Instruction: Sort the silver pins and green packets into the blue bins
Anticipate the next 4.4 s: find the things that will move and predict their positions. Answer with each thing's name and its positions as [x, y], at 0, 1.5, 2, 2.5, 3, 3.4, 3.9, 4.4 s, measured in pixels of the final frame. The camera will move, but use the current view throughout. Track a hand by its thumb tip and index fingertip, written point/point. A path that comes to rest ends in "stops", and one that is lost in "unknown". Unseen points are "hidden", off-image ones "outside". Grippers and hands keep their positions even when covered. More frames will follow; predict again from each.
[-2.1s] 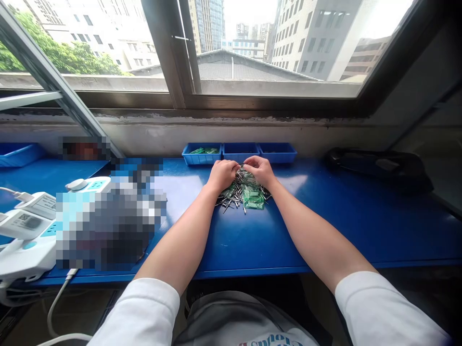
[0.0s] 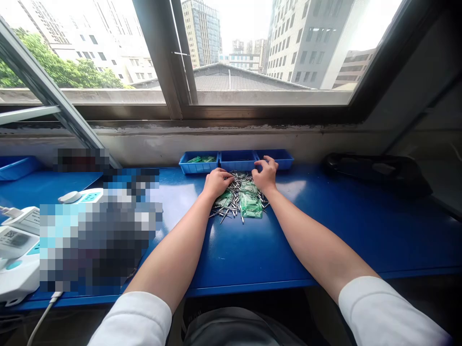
silver pin: hidden [236, 169] [256, 155] hidden hidden hidden hidden hidden
right hand: [256, 170]/[254, 166] [241, 168]/[239, 169] [254, 162]/[256, 156] [250, 165]/[257, 155] [240, 177]/[242, 176] [240, 178]/[240, 180] [238, 181]/[239, 182] [239, 177]/[240, 179]

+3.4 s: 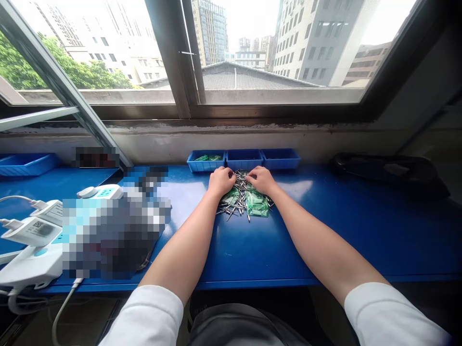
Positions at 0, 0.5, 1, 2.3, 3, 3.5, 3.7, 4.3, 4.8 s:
left hand: [234, 175]/[234, 175] [234, 175]/[234, 175] [234, 175]/[234, 174] [244, 171]/[243, 172] [235, 175]/[235, 173] stops
right hand: [246, 177]/[246, 179] [244, 179]/[245, 180] [245, 176]/[246, 178] [251, 168]/[250, 170] [262, 169]/[267, 157] [256, 175]/[254, 173] [254, 175]/[252, 172] [251, 178]/[247, 178] [249, 178]/[246, 179]

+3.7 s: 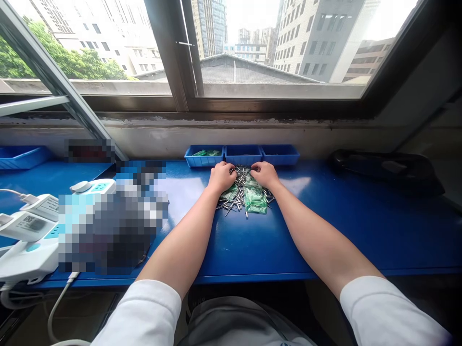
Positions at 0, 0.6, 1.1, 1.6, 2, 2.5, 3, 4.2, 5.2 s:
left hand: [235, 171]/[236, 169] [235, 171]/[236, 170] [235, 172]/[236, 170] [234, 171]/[236, 169] [234, 171]/[236, 170] [247, 171]/[247, 168] [234, 170]/[240, 171] [231, 166]/[229, 168] [234, 169]/[234, 168]
right hand: [252, 171]/[250, 168] [249, 173]/[246, 174] [248, 174]/[245, 174] [249, 170]/[246, 172] [249, 164]/[246, 166] [248, 163]/[252, 166] [245, 166]/[248, 167] [256, 165]/[257, 155] [245, 172]/[247, 168]

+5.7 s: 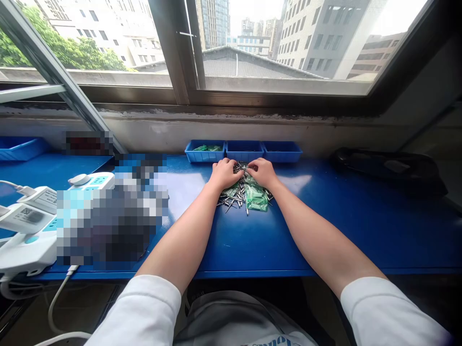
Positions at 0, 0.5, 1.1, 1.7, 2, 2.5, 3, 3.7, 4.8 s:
silver pin: hidden [250, 164] [243, 164] [245, 163] [244, 164] [266, 144] hidden hidden hidden
left hand: [243, 171]/[237, 164] [243, 167]/[240, 163] [240, 164]/[243, 167] [239, 165]/[242, 167] [240, 165]/[243, 167] [234, 165]/[235, 164] [237, 167]/[236, 166] [239, 168]/[237, 166] [244, 165]/[244, 162]
right hand: [247, 169]/[246, 168] [251, 161]/[255, 161] [246, 163]/[250, 163] [248, 165]/[248, 163] [249, 165]/[248, 164] [265, 159]/[266, 147] [257, 163]/[256, 156] [246, 170]/[247, 171] [249, 157]/[250, 161]

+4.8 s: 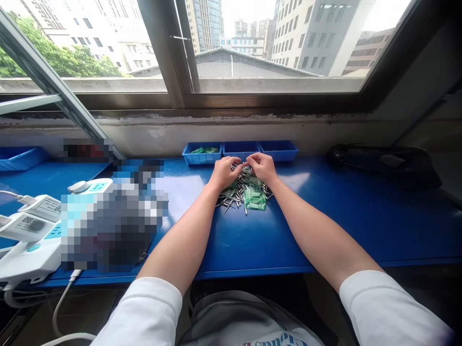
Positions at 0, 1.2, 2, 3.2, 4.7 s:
silver pin: [245, 162] [260, 143] hidden hidden hidden
right hand: [246, 157]/[247, 161] [255, 160]/[260, 145] [245, 169]/[245, 166] [243, 172]/[243, 172] [244, 161]/[243, 164]

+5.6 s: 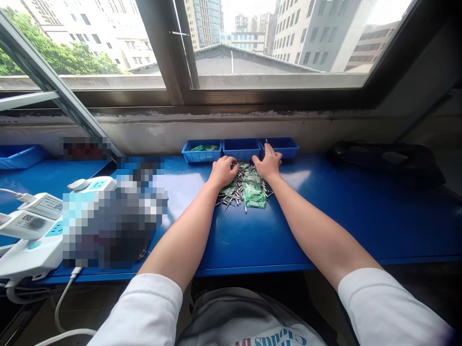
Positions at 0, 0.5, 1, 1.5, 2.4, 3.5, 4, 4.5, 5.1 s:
silver pin: hidden hidden hidden hidden [241, 163] [245, 154] [273, 142] hidden hidden
right hand: [254, 156]/[262, 144] [246, 163]/[246, 158] [242, 170]/[241, 170] [241, 171]/[240, 171] [243, 162]/[242, 163] [251, 156]/[249, 154] [261, 161]/[268, 144] [250, 164]/[249, 157] [243, 169]/[243, 170]

